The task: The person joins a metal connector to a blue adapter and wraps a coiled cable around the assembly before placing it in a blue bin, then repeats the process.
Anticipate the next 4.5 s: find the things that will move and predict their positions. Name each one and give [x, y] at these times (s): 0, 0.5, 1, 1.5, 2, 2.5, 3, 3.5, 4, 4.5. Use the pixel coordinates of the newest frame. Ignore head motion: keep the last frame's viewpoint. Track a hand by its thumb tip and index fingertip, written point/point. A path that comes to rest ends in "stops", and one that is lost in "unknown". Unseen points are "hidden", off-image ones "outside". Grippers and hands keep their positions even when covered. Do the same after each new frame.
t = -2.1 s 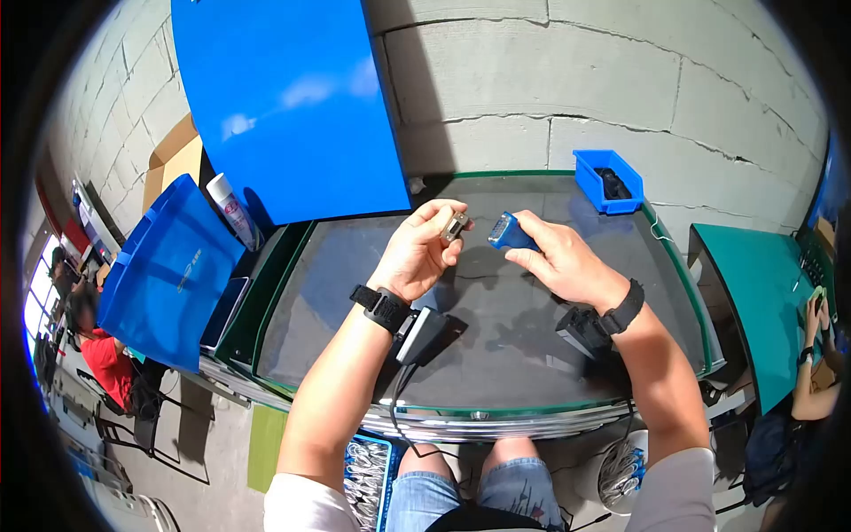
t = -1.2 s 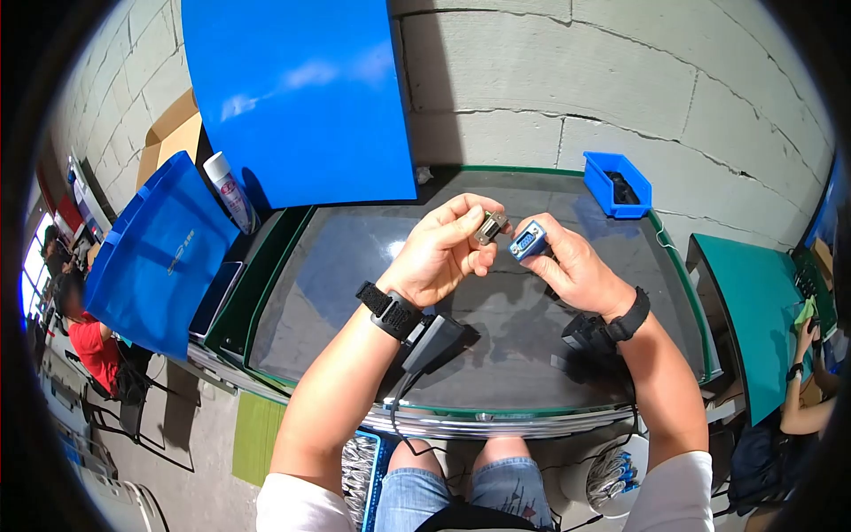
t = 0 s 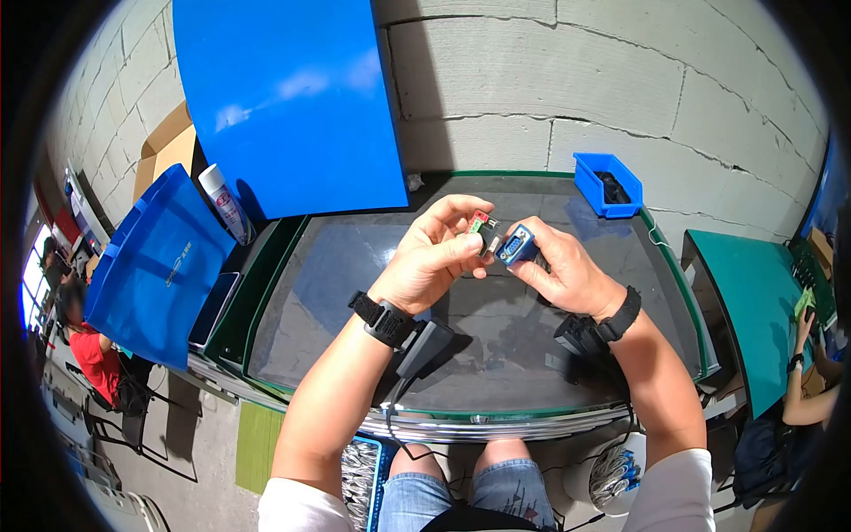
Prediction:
metal serial connector with green terminal block: [485, 230] [491, 234] [481, 230] [488, 233] [484, 228] [436, 192] [439, 198] [418, 180] [434, 172] [439, 173]
blue adapter with coiled silver cable: [517, 247] [513, 250] [512, 248] [515, 249] [515, 246] [497, 233] [504, 251] stops
left hand: [479, 236]/[485, 205] [491, 247]/[487, 209] [494, 246]/[484, 210] [499, 249]/[493, 221] [500, 242]/[497, 213] [437, 198]/[438, 185] [469, 215]/[487, 222] [498, 243]/[493, 215] [514, 262]/[502, 227] [511, 263]/[502, 228]
right hand: [513, 268]/[517, 242] [508, 273]/[514, 246] [509, 268]/[515, 240] [508, 269]/[520, 246] [511, 266]/[522, 242] [519, 271]/[520, 242] [519, 281]/[508, 256] [519, 246]/[513, 212] [516, 247]/[506, 219] [514, 245]/[500, 225]

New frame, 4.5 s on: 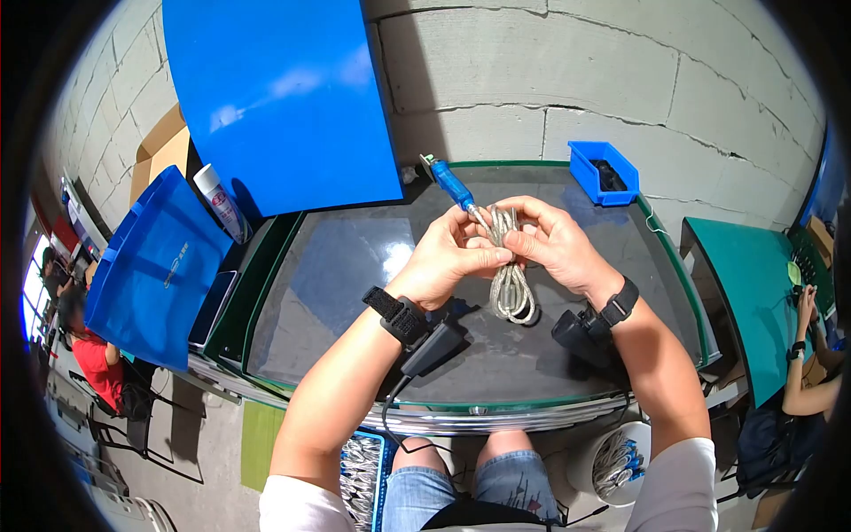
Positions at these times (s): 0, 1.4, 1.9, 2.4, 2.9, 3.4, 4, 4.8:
metal serial connector with green terminal block: [429, 164] [414, 181] [405, 181] [414, 166] [407, 162] [407, 161] [401, 167] hidden
left hand: [505, 252]/[495, 217] [486, 227]/[486, 225] [486, 235]/[482, 217] [509, 256]/[495, 214] [496, 240]/[486, 209] [497, 243]/[480, 213] [493, 235]/[485, 206] [503, 255]/[518, 233]
right hand: [507, 233]/[493, 214] [510, 248]/[505, 226] [519, 235]/[509, 212] [502, 234]/[505, 212] [521, 220]/[515, 213] [511, 231]/[512, 216] [519, 233]/[516, 206] [525, 217]/[513, 205]

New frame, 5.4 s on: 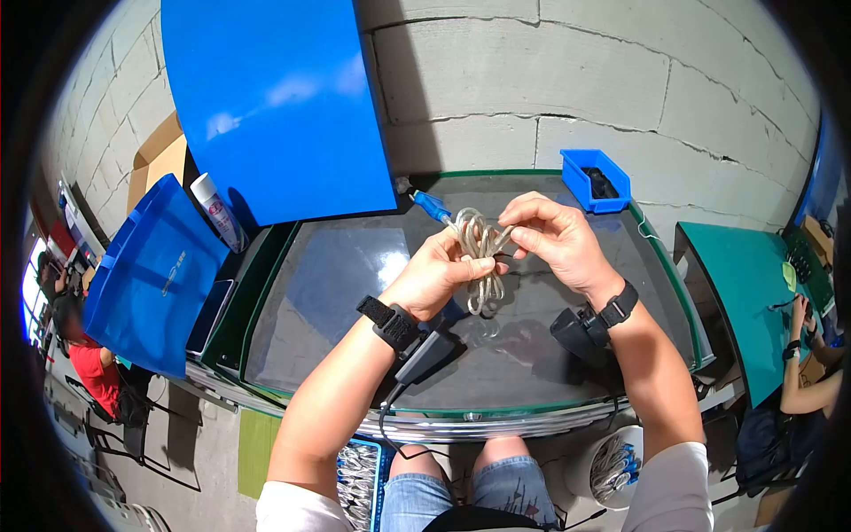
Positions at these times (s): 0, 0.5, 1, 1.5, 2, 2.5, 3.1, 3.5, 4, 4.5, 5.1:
blue adapter with coiled silver cable: [477, 246] [441, 227] [448, 229] [455, 227] [444, 227] [453, 222] [454, 234] [455, 236] [459, 238] [459, 236] [478, 255]
left hand: [493, 262]/[499, 235] [462, 218]/[443, 208] [465, 225]/[453, 212] [465, 230]/[453, 201] [471, 226]/[474, 220] [474, 232]/[465, 210] [480, 254]/[467, 220] [477, 259]/[471, 225] [472, 257]/[469, 226] [479, 250]/[470, 223] [498, 281]/[508, 253]
right hand: [516, 234]/[501, 215] [491, 258]/[502, 234] [503, 247]/[495, 239] [511, 246]/[504, 223] [506, 243]/[500, 235] [500, 242]/[492, 229] [499, 246]/[496, 233] [500, 242]/[497, 244] [494, 260]/[497, 249] [504, 241]/[502, 252] [499, 249]/[486, 240]

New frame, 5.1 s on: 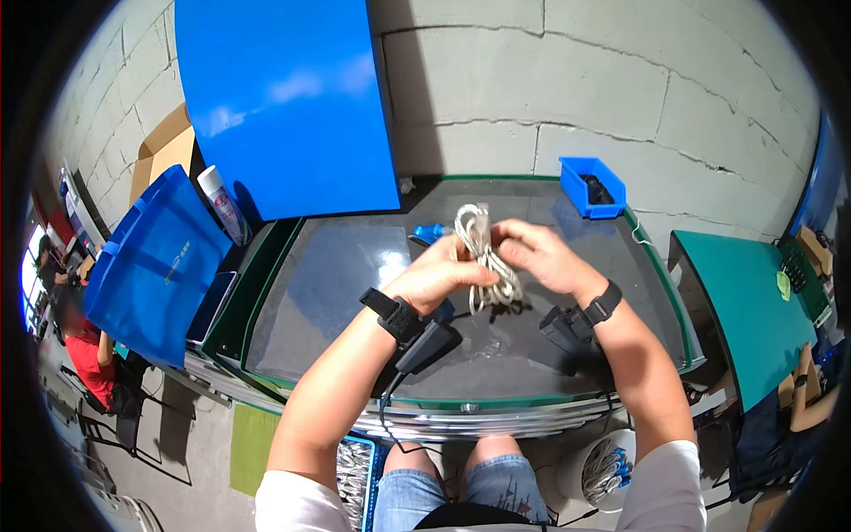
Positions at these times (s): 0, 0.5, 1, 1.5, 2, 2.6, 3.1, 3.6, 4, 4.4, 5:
metal serial connector with green terminal block: hidden [455, 188] [667, 392] hidden hidden hidden hidden [301, 254] [493, 151] [447, 232] [471, 232]
blue adapter with coiled silver cable: [479, 251] [549, 244] [684, 446] [621, 471] hidden hidden hidden hidden hidden hidden hidden
blue adapter with coiled silver cable: hidden hidden hidden hidden hidden hidden [292, 466] [384, 364] [547, 222] [488, 235] [493, 239]
metal serial connector with green terminal block: hidden hidden hidden hidden hidden hidden hidden [301, 254] [493, 151] [447, 232] [471, 232]
left hand: [496, 276]/[506, 251] [518, 310]/[520, 286] [334, 413]/[332, 399] [289, 453]/[285, 447] [324, 492]/[321, 492] [347, 484]/[348, 484] [311, 465]/[306, 459] [422, 436]/[402, 362] [529, 277]/[527, 248] [447, 214]/[456, 220] [457, 227]/[472, 218]
right hand: [499, 247]/[486, 239] [541, 276]/[526, 248] [683, 466]/[679, 445] [627, 463]/[624, 466] [610, 489]/[611, 486] [601, 473]/[602, 468] [576, 463]/[575, 453] [537, 469]/[548, 395] [531, 243]/[531, 224] [508, 255]/[498, 222] [494, 250]/[487, 221]

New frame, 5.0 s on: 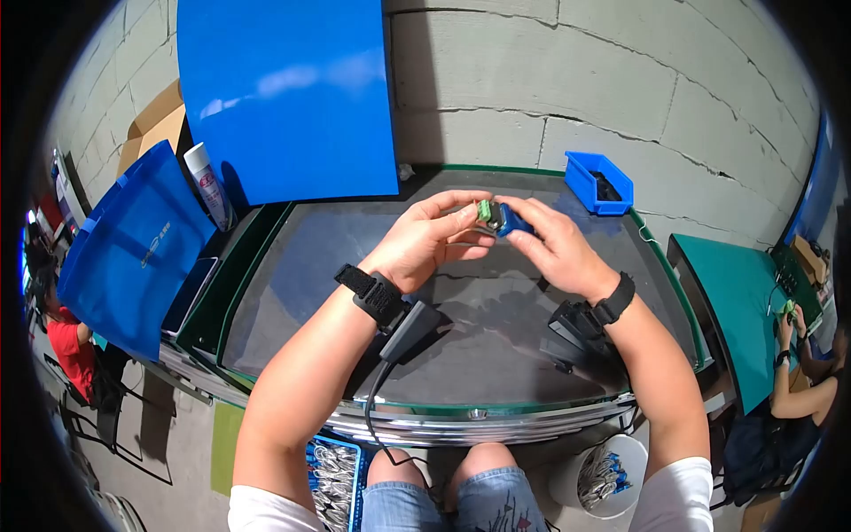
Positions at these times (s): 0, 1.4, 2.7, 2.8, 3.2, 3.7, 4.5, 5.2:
blue adapter with coiled silver cable: [512, 222] [517, 238] [529, 248] [529, 248] [517, 242] stops
metal serial connector with green terminal block: [488, 213] [493, 227] [508, 251] [506, 250] [497, 236] [494, 224] [483, 229] [480, 226]
left hand: [474, 206]/[488, 199] [492, 231]/[496, 208] [497, 272]/[513, 229] [497, 274]/[512, 224] [497, 267]/[489, 218] [477, 207]/[474, 214] [490, 228]/[482, 217] [471, 213]/[483, 201]
right hand: [513, 234]/[505, 202] [506, 258]/[511, 236] [501, 268]/[513, 238] [501, 270]/[512, 240] [505, 263]/[498, 232] [510, 257]/[503, 231] [515, 255]/[521, 230] [512, 258]/[516, 230]

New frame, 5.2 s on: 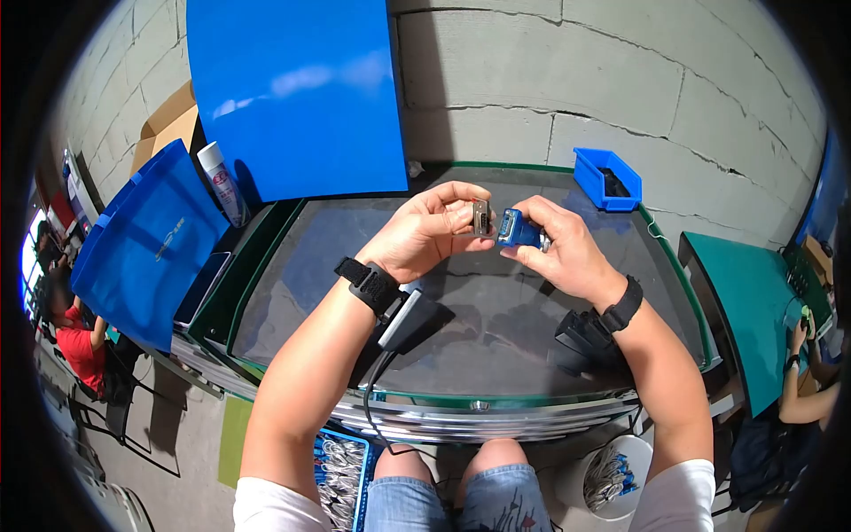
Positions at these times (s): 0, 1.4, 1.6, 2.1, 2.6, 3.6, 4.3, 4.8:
blue adapter with coiled silver cable: [520, 231] [521, 229] [518, 232] [519, 230] [512, 214] [517, 232] [508, 231] [492, 228]
metal serial connector with green terminal block: [481, 218] [489, 219] [487, 223] [485, 216] [438, 183] [437, 186] [428, 174] [417, 160]
left hand: [472, 206]/[485, 195] [490, 221]/[480, 204] [489, 226]/[479, 210] [502, 226]/[497, 203] [443, 175]/[449, 176] [465, 186]/[481, 211] [497, 222]/[492, 205] [498, 209]/[487, 200]
right hand: [514, 250]/[517, 222] [521, 242]/[516, 214] [521, 244]/[514, 217] [510, 248]/[510, 212] [524, 224]/[523, 189] [517, 235]/[507, 199] [514, 233]/[501, 194] [496, 248]/[498, 201]

